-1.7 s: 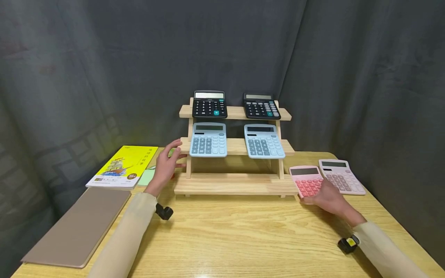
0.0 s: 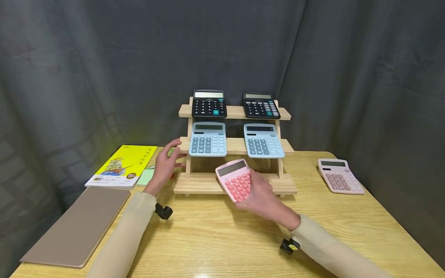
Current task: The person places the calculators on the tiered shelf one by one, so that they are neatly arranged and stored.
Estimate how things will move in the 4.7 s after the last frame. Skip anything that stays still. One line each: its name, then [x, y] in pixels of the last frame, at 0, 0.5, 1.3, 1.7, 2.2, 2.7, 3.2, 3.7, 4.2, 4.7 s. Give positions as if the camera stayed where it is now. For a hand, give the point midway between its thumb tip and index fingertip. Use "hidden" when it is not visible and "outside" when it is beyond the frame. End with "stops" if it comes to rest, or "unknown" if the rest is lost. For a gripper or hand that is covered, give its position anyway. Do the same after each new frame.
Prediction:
pink calculator with bright pink keys: [237, 181] [217, 177] [208, 179] stops
right hand: [242, 189] [221, 183] [211, 186] [211, 185] [211, 186] [228, 184] [311, 175] [345, 174] [349, 182] [345, 183]

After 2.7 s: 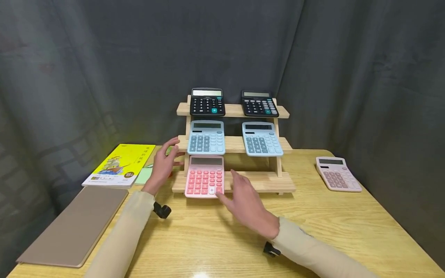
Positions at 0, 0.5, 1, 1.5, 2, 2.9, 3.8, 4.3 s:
pale pink calculator with mauve keys: [337, 174] [337, 174] [337, 174] [336, 173] [335, 173] [324, 178] [278, 187] [266, 180]
right hand: [227, 182] [309, 173] [343, 172] [347, 180] [343, 181] [331, 186] [288, 195] [273, 188]

